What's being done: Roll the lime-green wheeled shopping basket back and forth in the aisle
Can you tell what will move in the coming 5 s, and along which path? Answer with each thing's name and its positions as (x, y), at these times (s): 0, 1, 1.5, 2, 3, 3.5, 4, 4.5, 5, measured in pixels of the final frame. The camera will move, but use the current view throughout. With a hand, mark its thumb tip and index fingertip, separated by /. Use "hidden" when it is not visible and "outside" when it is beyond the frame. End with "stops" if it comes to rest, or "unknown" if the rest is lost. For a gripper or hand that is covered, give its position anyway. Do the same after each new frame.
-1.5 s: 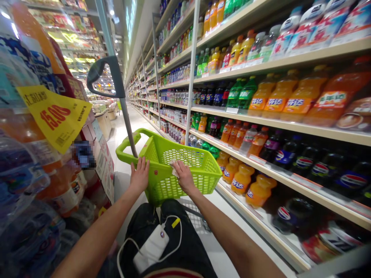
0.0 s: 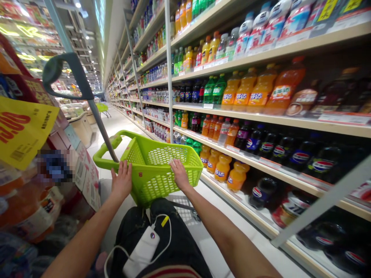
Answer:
lime-green wheeled shopping basket: (154, 168) (153, 169) (151, 169) (146, 174) (148, 176) (149, 174) stops
small white wipe: (173, 164) (176, 165) (168, 165) (131, 166) (103, 151) (88, 125) (105, 155) (106, 157) (105, 152)
left hand: (127, 177)/(130, 164) (127, 180)/(130, 165) (125, 180)/(127, 166) (117, 183)/(118, 167) (105, 177)/(102, 161) (106, 175)/(103, 161) (106, 178)/(103, 162) (107, 178)/(103, 162) (110, 178)/(107, 162)
right hand: (178, 172)/(170, 163) (179, 172)/(174, 163) (171, 169)/(165, 162) (138, 175)/(129, 164) (110, 162)/(100, 158) (98, 134)/(88, 127) (111, 164)/(103, 160) (111, 164)/(104, 160) (111, 159)/(104, 154)

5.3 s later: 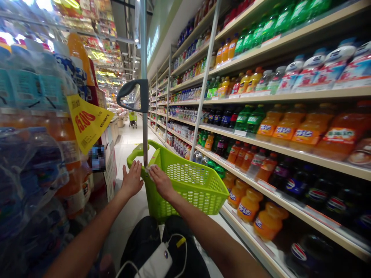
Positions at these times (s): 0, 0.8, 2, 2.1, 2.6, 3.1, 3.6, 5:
small white wipe: (150, 169) (170, 174) (190, 178) (188, 179) (204, 181) (220, 184) (214, 183) (183, 182)
left hand: (141, 179)/(142, 164) (151, 184)/(155, 171) (176, 189)/(180, 177) (183, 191)/(186, 179) (187, 194)/(190, 181) (192, 196)/(196, 184) (191, 196)/(195, 184) (151, 176)/(155, 166)
right hand: (153, 178)/(148, 171) (173, 182)/(169, 173) (194, 189)/(188, 179) (190, 188)/(186, 178) (204, 188)/(200, 180) (221, 191)/(218, 183) (215, 192)/(211, 183) (186, 187)/(181, 178)

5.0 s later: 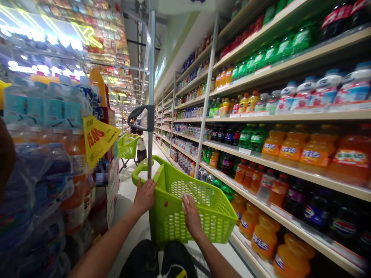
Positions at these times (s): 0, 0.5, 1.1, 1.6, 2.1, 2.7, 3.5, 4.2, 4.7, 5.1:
lime-green wheeled shopping basket: (182, 204) (180, 202) (177, 198) (179, 199) (180, 194) (177, 190) stops
small white wipe: (184, 202) (181, 195) (179, 194) (164, 184) (168, 184) (159, 179) (154, 203) (157, 203) (157, 197) (164, 186)
left hand: (151, 193)/(156, 182) (144, 195)/(150, 179) (138, 196)/(146, 180) (139, 192)/(144, 176) (141, 185)/(146, 172) (143, 182)/(147, 169) (146, 199)/(151, 185) (145, 215)/(149, 199) (148, 216)/(151, 199) (154, 214)/(157, 198)
right hand: (187, 207)/(182, 197) (183, 201)/(179, 192) (182, 199)/(177, 190) (165, 192)/(161, 183) (171, 192)/(166, 182) (160, 186)/(157, 178) (155, 210)/(151, 205) (158, 214)/(154, 209) (156, 207)/(153, 201) (165, 198)/(161, 191)

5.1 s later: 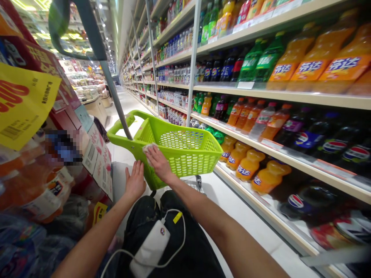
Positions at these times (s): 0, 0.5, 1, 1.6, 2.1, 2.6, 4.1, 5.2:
small white wipe: (148, 149) (158, 164) (170, 156) (182, 154) (188, 159) (195, 167) (211, 163) (204, 166)
left hand: (142, 181)/(143, 164) (149, 183)/(152, 167) (161, 176)/(165, 160) (169, 172)/(174, 158) (179, 174)/(186, 161) (187, 174)/(194, 162) (201, 174)/(208, 164) (195, 172)/(202, 161)
right hand: (151, 161)/(145, 155) (159, 174)/(154, 169) (171, 166)/(167, 161) (182, 164)/(178, 157) (190, 170)/(184, 163) (195, 175)/(191, 169) (214, 171)/(208, 164) (207, 174)/(203, 167)

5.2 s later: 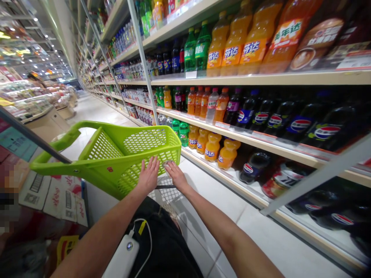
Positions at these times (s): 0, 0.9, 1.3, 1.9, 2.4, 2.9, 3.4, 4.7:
small white wipe: (166, 164) (155, 165) (147, 165) (136, 165) (126, 165) (129, 179) (118, 178) (71, 180)
left hand: (154, 176)/(160, 161) (140, 182)/(145, 167) (132, 182)/(137, 167) (122, 185)/(127, 169) (117, 190)/(122, 174) (110, 195)/(114, 178) (99, 200)/(103, 182) (68, 217)/(69, 194)
right hand: (170, 171)/(165, 166) (158, 173)/(153, 166) (149, 174)/(144, 169) (138, 174)/(133, 168) (132, 176)/(126, 169) (133, 186)/(126, 181) (122, 185)/(115, 180) (76, 193)/(67, 187)

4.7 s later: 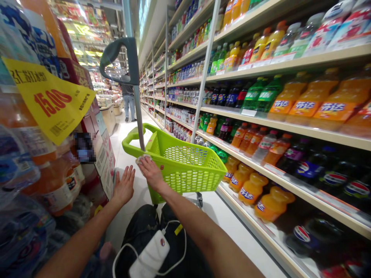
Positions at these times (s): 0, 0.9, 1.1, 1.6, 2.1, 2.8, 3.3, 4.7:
lime-green wheeled shopping basket: (174, 162) (174, 165) (174, 166) (167, 168) stops
small white wipe: (141, 160) (168, 156) (169, 158) (155, 160) (170, 161) (154, 154) (148, 153) (160, 156)
left hand: (129, 186)/(134, 169) (133, 161)/(136, 147) (139, 157)/(137, 150) (130, 158)/(123, 155) (140, 158)/(133, 154) (133, 163)/(133, 152) (131, 165)/(132, 151) (145, 171)/(148, 157)
right hand: (142, 170)/(137, 164) (172, 163)/(166, 154) (172, 165)/(168, 156) (160, 169)/(155, 161) (174, 166)/(169, 157) (157, 165)/(153, 156) (145, 164)/(144, 156) (163, 167)/(158, 157)

